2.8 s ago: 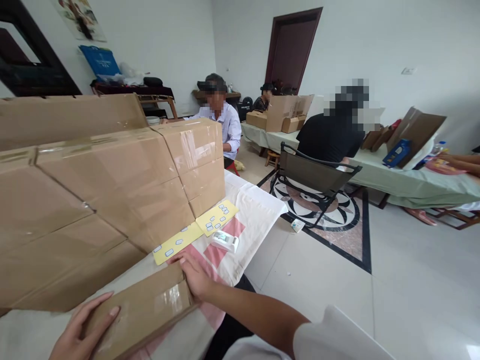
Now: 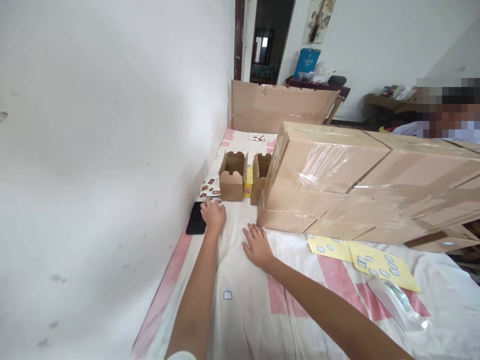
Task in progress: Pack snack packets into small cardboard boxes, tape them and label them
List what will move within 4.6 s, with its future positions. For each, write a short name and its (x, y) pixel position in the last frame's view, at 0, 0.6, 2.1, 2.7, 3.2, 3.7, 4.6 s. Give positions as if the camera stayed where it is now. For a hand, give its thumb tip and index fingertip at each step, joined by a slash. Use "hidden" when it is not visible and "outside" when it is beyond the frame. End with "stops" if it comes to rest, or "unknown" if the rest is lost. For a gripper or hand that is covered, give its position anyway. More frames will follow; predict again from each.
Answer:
small cardboard box with notched flaps: (233, 176) (233, 176) hidden hidden (342, 302) (343, 308) (348, 322)
white snack packet: (211, 186) (209, 184) hidden hidden (321, 253) (323, 238) hidden
left hand: (221, 207)/(221, 204) (217, 195)/(217, 183) unknown

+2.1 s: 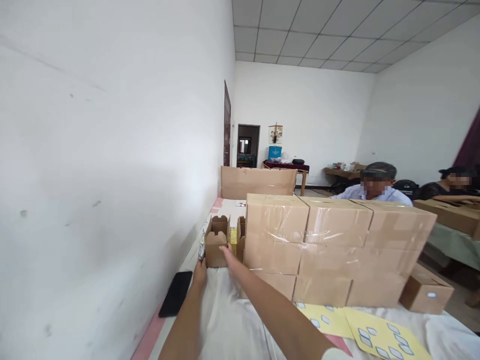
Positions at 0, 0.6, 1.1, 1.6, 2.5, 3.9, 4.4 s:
white snack packet: hidden hidden (294, 313) (282, 285) hidden outside outside

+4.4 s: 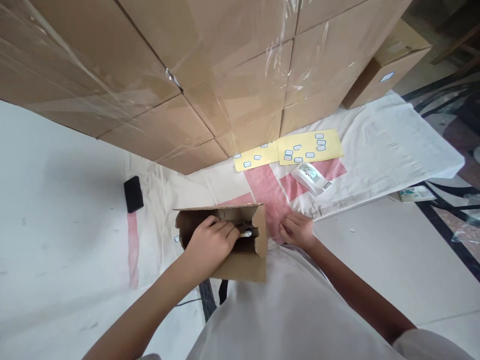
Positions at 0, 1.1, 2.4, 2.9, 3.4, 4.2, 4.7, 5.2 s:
small cardboard box with notched flaps: (223, 241) (223, 241) (222, 227) (226, 228) (220, 216) (227, 219) (224, 219) (222, 219)
white snack packet: (243, 232) (242, 239) (217, 232) (217, 232) hidden hidden hidden hidden
left hand: (233, 232)/(232, 239) (243, 240)/(239, 243) (171, 241)/(178, 245) (178, 259)/(197, 226) unknown
right hand: (282, 224)/(283, 229) (280, 221)/(282, 227) (264, 227)/(253, 211) (261, 218)/(253, 208) (260, 213)/(253, 204) (252, 202)/(248, 198) (250, 197)/(253, 189) (253, 199)/(253, 187)

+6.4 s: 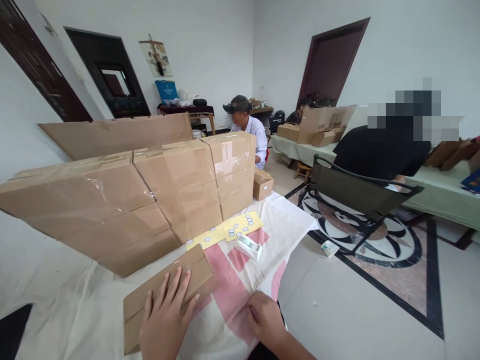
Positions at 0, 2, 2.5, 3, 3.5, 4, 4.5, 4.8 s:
small cardboard box with notched flaps: (169, 295) (180, 289) (179, 286) (178, 285) (172, 290) (169, 296) stops
left hand: (193, 293)/(186, 270) (199, 292)/(192, 271) (185, 293)/(191, 269) (192, 293)/(191, 271) (202, 294)/(198, 271) (259, 259)/(249, 235) stops
right hand: (252, 314)/(248, 315) (243, 306)/(232, 299) unknown

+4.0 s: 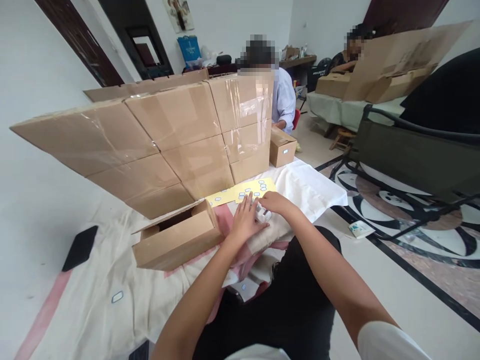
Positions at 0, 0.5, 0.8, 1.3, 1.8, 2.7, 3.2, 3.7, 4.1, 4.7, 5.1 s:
right hand: (259, 199)/(264, 207) (260, 188)/(262, 198) (253, 195)/(258, 203) (252, 194)/(259, 201) (251, 191)/(259, 200) (256, 193)/(263, 203) (255, 196)/(264, 205) (260, 211)/(267, 204) (262, 212)/(268, 206) stops

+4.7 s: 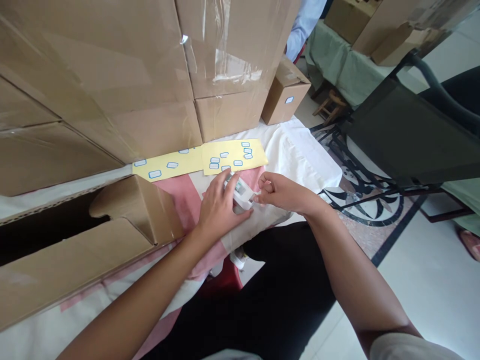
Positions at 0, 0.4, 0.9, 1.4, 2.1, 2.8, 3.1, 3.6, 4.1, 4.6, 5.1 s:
strip of clear tape: (255, 194) (257, 193) (264, 191) (266, 194) (265, 194) hidden hidden hidden hidden hidden hidden
left hand: (248, 208)/(238, 174) (249, 209)/(238, 173) (249, 209)/(238, 173) (250, 207)/(238, 172) (249, 208)/(237, 173) (251, 207)/(245, 188) (251, 209)/(249, 197) (247, 204)/(248, 192) stops
right hand: (253, 201)/(261, 190) (253, 202)/(261, 191) (255, 200)/(262, 194) (257, 202)/(264, 197) (257, 202)/(262, 195) (256, 202)/(261, 196) (256, 203)/(262, 196) (260, 208)/(264, 196) (260, 209)/(262, 199) (267, 208)/(262, 199) (259, 175)/(260, 161)

